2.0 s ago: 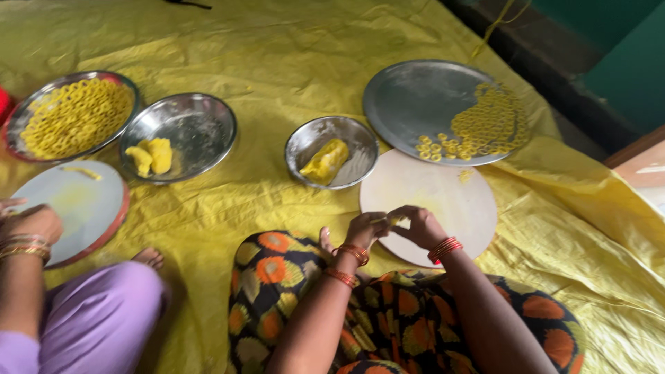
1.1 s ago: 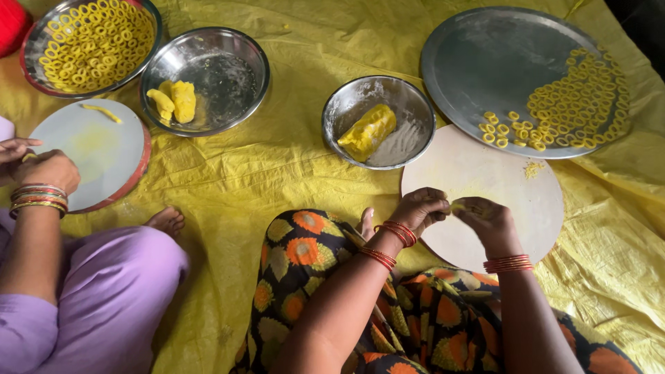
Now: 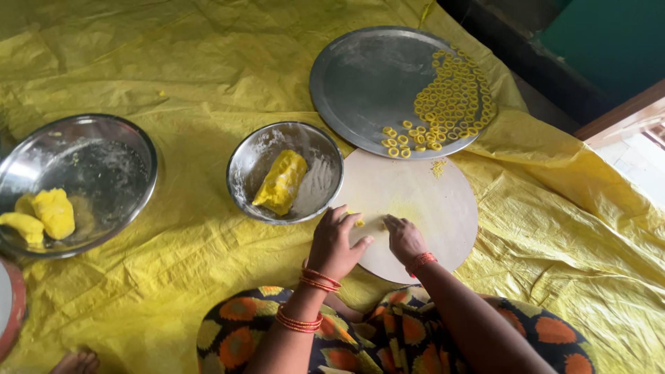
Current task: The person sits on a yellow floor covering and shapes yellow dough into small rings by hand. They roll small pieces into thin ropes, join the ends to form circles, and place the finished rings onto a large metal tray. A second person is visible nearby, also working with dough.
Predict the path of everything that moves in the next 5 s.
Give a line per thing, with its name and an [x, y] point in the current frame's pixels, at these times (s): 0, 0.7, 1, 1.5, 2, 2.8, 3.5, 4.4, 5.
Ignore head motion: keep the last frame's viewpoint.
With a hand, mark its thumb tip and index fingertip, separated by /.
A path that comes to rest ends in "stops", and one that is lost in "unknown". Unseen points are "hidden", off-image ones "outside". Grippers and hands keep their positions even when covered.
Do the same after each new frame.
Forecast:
small yellow dough lump: [359, 222] [342, 195] [346, 198] [347, 200] [345, 205] [350, 208] [351, 210] [345, 203] [345, 203]
thin yellow dough rope: hidden hidden hidden hidden hidden hidden [401, 216] [378, 227] [350, 216]
left hand: [369, 239]/[358, 215] [351, 204]/[337, 185] [349, 198]/[336, 182] [352, 202]/[339, 187] [358, 208]/[344, 191] [362, 212]/[349, 194] [366, 217]/[354, 199] [380, 232]/[378, 232] [352, 200]/[358, 203]
right hand: [388, 227]/[384, 217] [359, 201]/[373, 169] [375, 263]/[381, 224] [368, 211]/[380, 177] [362, 220]/[373, 185] [364, 208]/[376, 174] [408, 249]/[408, 221] [386, 228]/[382, 220] [370, 203]/[371, 194]

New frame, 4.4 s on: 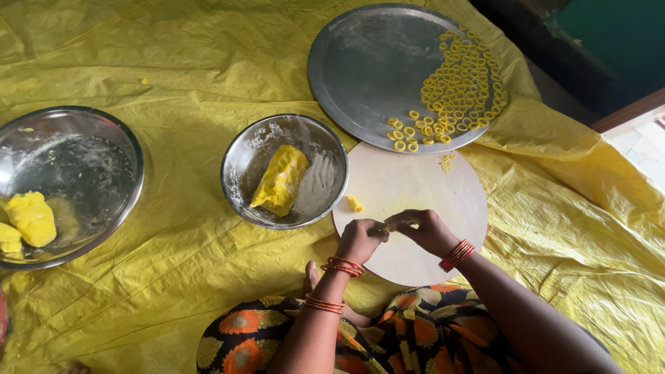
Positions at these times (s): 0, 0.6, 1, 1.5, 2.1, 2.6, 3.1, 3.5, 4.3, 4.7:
thin yellow dough rope: [384, 228] [356, 216] [353, 201] [374, 205] [376, 228] [393, 205] [384, 207] [400, 201] [400, 208] [401, 212]
left hand: [386, 232]/[384, 232] [358, 200]/[364, 202] [328, 186]/[354, 186] [351, 195]/[370, 194] [354, 194]/[360, 191] [357, 195]/[360, 191] [360, 196]/[361, 193] stops
right hand: [394, 229]/[389, 220] [375, 201]/[375, 191] [363, 211]/[365, 194] [382, 204]/[382, 194] [381, 231]/[376, 227] [402, 212]/[398, 205] [399, 211]/[396, 201] [416, 205]/[412, 194] [376, 217]/[386, 179] [408, 239]/[414, 203]

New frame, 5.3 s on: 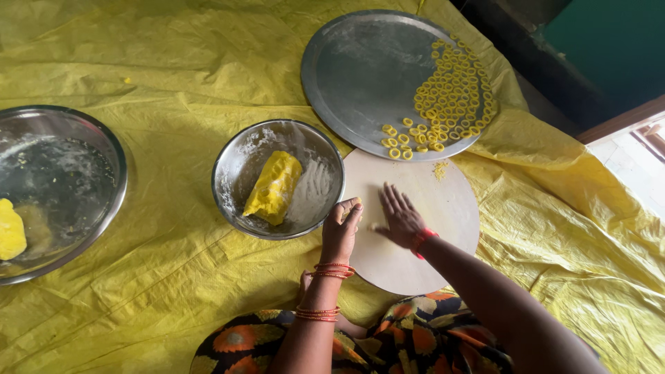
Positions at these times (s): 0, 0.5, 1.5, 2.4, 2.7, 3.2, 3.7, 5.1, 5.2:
thin yellow dough rope: [396, 228] [396, 233] [399, 240] [394, 245] [400, 264] [399, 262] [405, 261] [410, 268] [409, 269]
left hand: [360, 206]/[358, 202] [360, 209]/[358, 205] [360, 209]/[358, 205] [360, 211]/[358, 206] [362, 215]/[360, 210] [368, 233]/[366, 229] [373, 245]/[387, 255] [396, 261]/[395, 261] [397, 261]/[395, 261]
right hand: [371, 229]/[383, 190] [405, 283]/[407, 239] [413, 297]/[408, 252] [396, 290]/[392, 249] [423, 247]/[420, 234] [411, 256]/[412, 253] [407, 264]/[401, 253] [412, 267]/[409, 244] [411, 265]/[409, 244]

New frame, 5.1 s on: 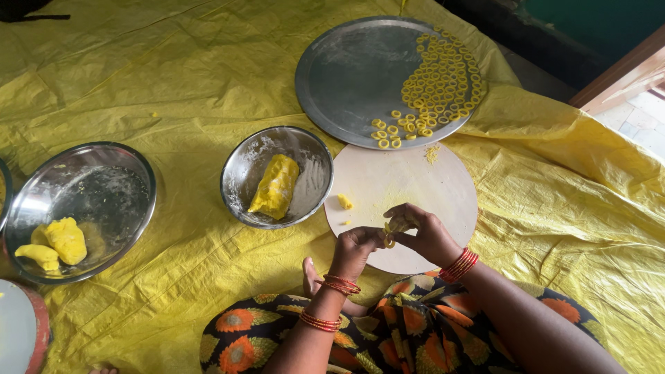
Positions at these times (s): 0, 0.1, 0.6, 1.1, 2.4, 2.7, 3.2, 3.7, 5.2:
left hand: [381, 234]/[384, 236] [382, 234]/[383, 236] [380, 238]/[384, 239] [380, 235]/[382, 237] [359, 224]/[364, 225] [369, 229]/[371, 225] [379, 233]/[379, 225] [378, 230]/[376, 232] [382, 232]/[382, 237]

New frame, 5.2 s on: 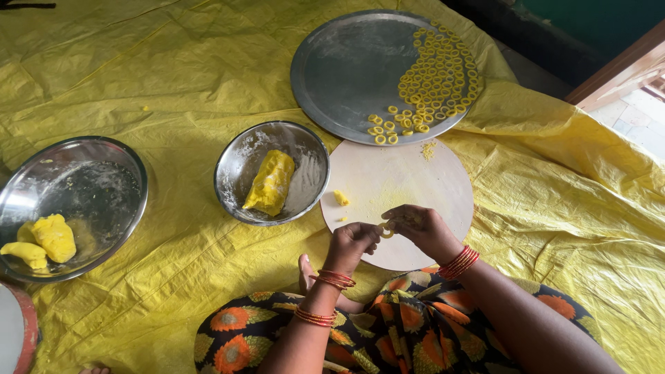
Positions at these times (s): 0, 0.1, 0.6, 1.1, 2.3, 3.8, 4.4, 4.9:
small yellow dough lump: [341, 198] [341, 198] [341, 198] [341, 198] [327, 201] [363, 219] [370, 222] [369, 218]
thin yellow dough rope: [386, 230] [386, 231] [386, 232] [386, 225] [363, 200] hidden hidden hidden
left hand: [379, 229]/[379, 234] [385, 235]/[379, 237] [379, 232]/[381, 240] [379, 229]/[378, 232] [318, 194]/[327, 185] [370, 221]/[360, 217] [365, 216]/[368, 206] [353, 208]/[364, 202]
right hand: [391, 226]/[385, 217] [391, 227]/[385, 218] [393, 226]/[386, 217] [390, 226]/[388, 219] [350, 203]/[349, 197] [379, 207]/[378, 204] [388, 219]/[386, 212] [391, 225]/[390, 219]

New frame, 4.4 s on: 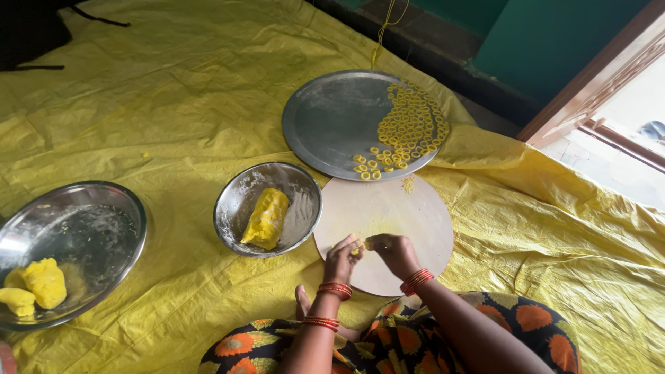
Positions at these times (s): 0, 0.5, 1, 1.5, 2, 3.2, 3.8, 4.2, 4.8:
small yellow dough lump: [356, 250] [354, 244] [344, 242] [344, 242] [344, 242] [344, 242] [344, 242] [344, 242] hidden
thin yellow dough rope: hidden hidden hidden hidden hidden hidden [319, 258] [309, 269] [309, 268]
left hand: [351, 244]/[354, 236] [340, 235]/[349, 230] [304, 239]/[315, 216] [355, 253]/[378, 236] [338, 250]/[368, 227] [305, 236]/[349, 215] [280, 239]/[319, 207] [272, 241]/[309, 208] [269, 240]/[307, 202]
right hand: [372, 245]/[369, 239] [375, 248]/[373, 243] [352, 300]/[348, 263] [381, 246]/[390, 211] [361, 255]/[375, 212] [345, 277]/[348, 221] [331, 313]/[332, 248] [339, 326]/[322, 271] [335, 332]/[320, 267]

